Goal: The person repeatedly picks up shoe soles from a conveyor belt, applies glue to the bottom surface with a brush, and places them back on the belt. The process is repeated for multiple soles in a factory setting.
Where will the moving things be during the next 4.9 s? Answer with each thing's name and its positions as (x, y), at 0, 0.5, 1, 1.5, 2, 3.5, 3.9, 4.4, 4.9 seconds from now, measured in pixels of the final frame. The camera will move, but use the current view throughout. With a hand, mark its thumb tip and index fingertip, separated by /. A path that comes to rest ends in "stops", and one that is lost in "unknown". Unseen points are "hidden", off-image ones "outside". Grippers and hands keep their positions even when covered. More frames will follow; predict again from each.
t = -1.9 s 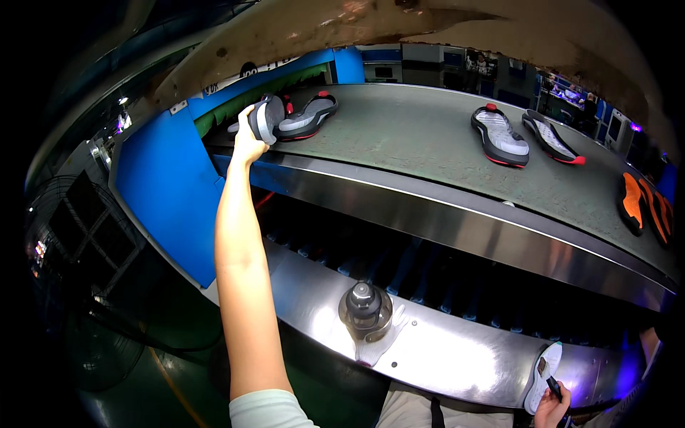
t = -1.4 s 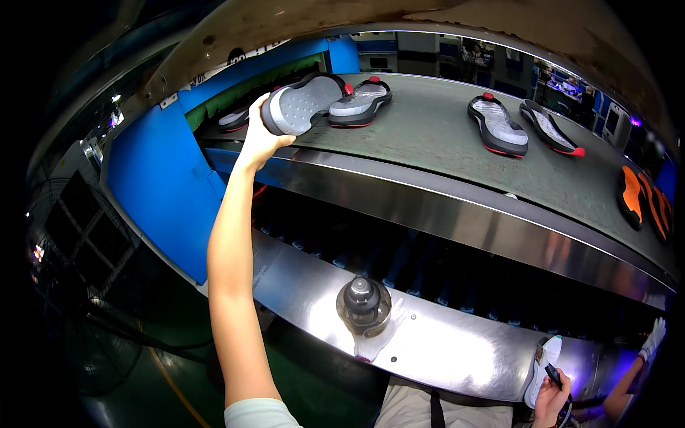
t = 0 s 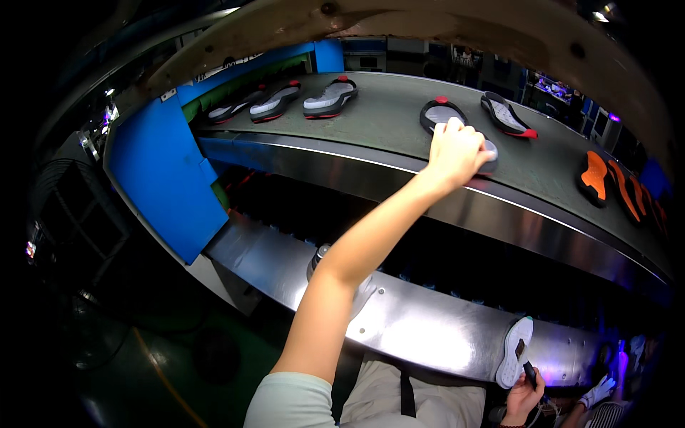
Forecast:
grey and black shoe sole with red tip: (449, 124) (440, 218) (448, 343) (446, 358) (478, 361) (473, 358) (459, 347) (478, 356) (482, 337)
black-handled glue brush with hose: (529, 371) (532, 381) (527, 388) (525, 383) (525, 368) (503, 344) (485, 404) (520, 363) (529, 361)
left hand: (487, 155)/(475, 149) (408, 299)/(434, 265) (427, 359)/(443, 359) (445, 356)/(453, 359) (466, 332)/(488, 352) (465, 329)/(487, 338) (450, 320)/(472, 330) (465, 323)/(497, 337) (464, 313)/(494, 317)
right hand: (539, 372)/(535, 365) (543, 384)/(538, 377) (537, 391)/(532, 385) (536, 388)/(532, 378) (530, 376)/(532, 362) (500, 336)/(503, 330) (475, 402)/(478, 392) (513, 362)/(512, 354) (518, 368)/(518, 358)

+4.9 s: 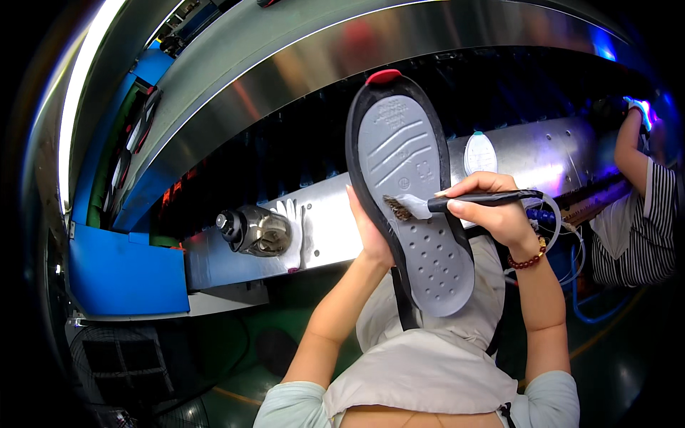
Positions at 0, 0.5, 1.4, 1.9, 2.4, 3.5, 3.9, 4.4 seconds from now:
grey and black shoe sole with red tip: (412, 193) (365, 169) (371, 149) (448, 169) (444, 218) (404, 204) (408, 211) (382, 187)
black-handled glue brush with hose: (462, 200) (471, 256) (470, 240) (470, 262) (496, 259) (509, 256) (465, 198) (437, 259)
left hand: (345, 189)/(397, 167) (296, 180)/(347, 135) (294, 195)/(368, 152) (379, 200)/(416, 193) (408, 212)/(420, 224) (320, 196)/(350, 201) (358, 177)/(405, 169) (328, 181)/(373, 159)
right hand: (451, 217)/(444, 204) (463, 264)/(456, 250) (473, 251)/(469, 234) (460, 279)/(452, 268) (481, 281)/(471, 276) (493, 270)/(485, 263) (450, 204)/(444, 193) (432, 250)/(430, 242)

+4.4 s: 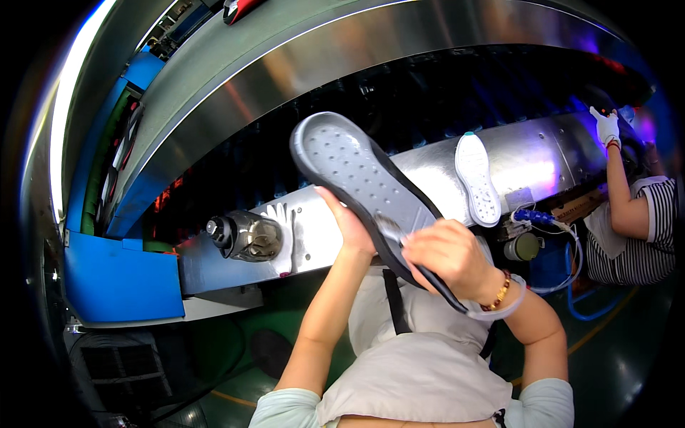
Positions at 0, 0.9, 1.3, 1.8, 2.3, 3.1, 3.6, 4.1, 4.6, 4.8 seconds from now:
grey and black shoe sole with red tip: (369, 193) (346, 191) (343, 186) (338, 177) (384, 124) (403, 131) (425, 135) (450, 233) (438, 232) (434, 223)
black-handled glue brush with hose: (423, 267) (482, 236) (473, 236) (485, 257) (465, 236) (467, 238) (482, 269) (502, 276) (518, 247) (523, 219)
left hand: (314, 188)/(360, 164) (275, 202)/(320, 144) (267, 199)/(312, 142) (257, 184)/(300, 133) (291, 239)/(357, 167) (328, 198)/(375, 160) (334, 179)/(379, 158) (406, 207)/(426, 223) (378, 220)/(398, 229) (363, 223)/(382, 229)
right hand: (418, 258)/(415, 250) (456, 259)/(448, 247) (463, 252)/(458, 241) (472, 270)/(466, 261) (475, 243)/(467, 226) (464, 260)/(459, 243) (466, 293)/(458, 281) (488, 282)/(477, 278) (508, 258)/(500, 253) (514, 238)/(507, 227)

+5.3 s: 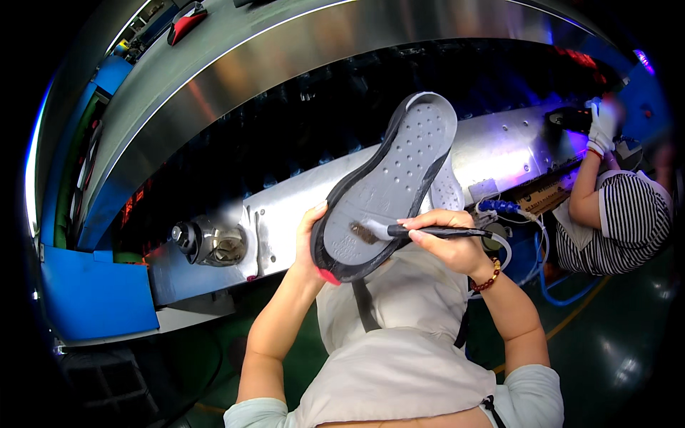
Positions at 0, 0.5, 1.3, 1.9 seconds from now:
grey and black shoe sole with red tip: (385, 190) (370, 183) (386, 207) (376, 204)
black-handled glue brush with hose: (423, 231) (410, 239) (439, 174) (419, 229)
left hand: (321, 203)/(354, 197) (320, 204)/(348, 193) (344, 226)/(380, 219) (334, 222)/(363, 219)
right hand: (414, 235)/(406, 225) (401, 236)/(401, 227) (422, 171)/(426, 154) (421, 224)/(408, 220)

